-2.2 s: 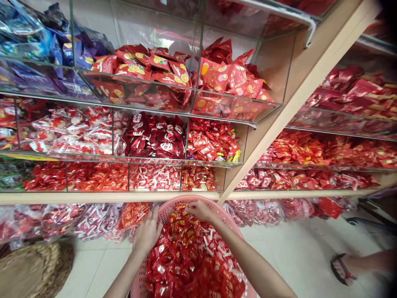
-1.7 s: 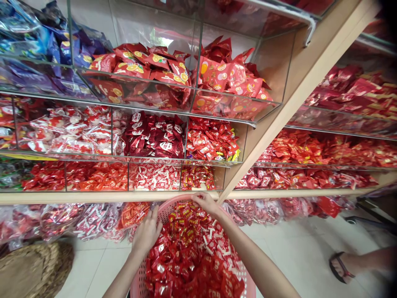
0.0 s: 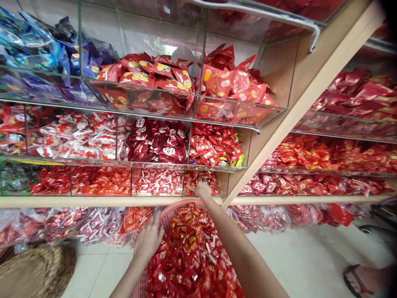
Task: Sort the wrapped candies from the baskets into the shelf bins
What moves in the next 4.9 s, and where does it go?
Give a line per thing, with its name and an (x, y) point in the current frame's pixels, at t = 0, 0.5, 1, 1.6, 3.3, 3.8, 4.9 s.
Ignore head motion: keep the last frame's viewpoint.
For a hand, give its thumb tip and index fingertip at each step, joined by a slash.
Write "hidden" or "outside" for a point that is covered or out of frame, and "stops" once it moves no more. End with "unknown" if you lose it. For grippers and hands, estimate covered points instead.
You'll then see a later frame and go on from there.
pink plastic basket of candies: (191, 261) (191, 262) (191, 262) (193, 264) (193, 270) stops
right hand: (189, 187)/(198, 184) (193, 190)/(195, 189) (190, 188)/(195, 186) (191, 190)/(195, 188) (176, 225)/(171, 218) (178, 224)/(172, 222) (179, 215)/(172, 212)

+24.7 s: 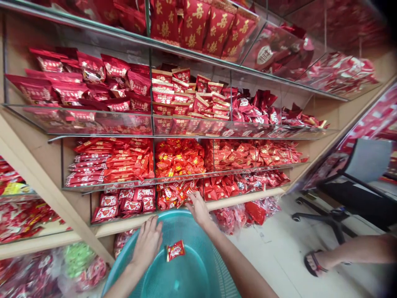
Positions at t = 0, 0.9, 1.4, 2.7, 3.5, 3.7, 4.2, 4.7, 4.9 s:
red and white candy packet: hidden (184, 218) (174, 236) (174, 242) stops
red and white candy packet: hidden hidden hidden (191, 200) (176, 227) (175, 232) (174, 236) (171, 240) (170, 241)
left hand: (160, 234)/(161, 224) (181, 222)/(181, 225) (173, 234)/(168, 244) (168, 222)/(167, 231) (172, 225)/(171, 230) (171, 227)/(169, 237) (166, 231)/(165, 242) unknown
right hand: (190, 203)/(186, 197) (191, 212)/(190, 213) (180, 231)/(182, 237) (192, 204)/(196, 192) (183, 226)/(184, 231) (182, 229)/(183, 234) (188, 209)/(186, 214) (178, 191)/(185, 195) (180, 190)/(187, 195)

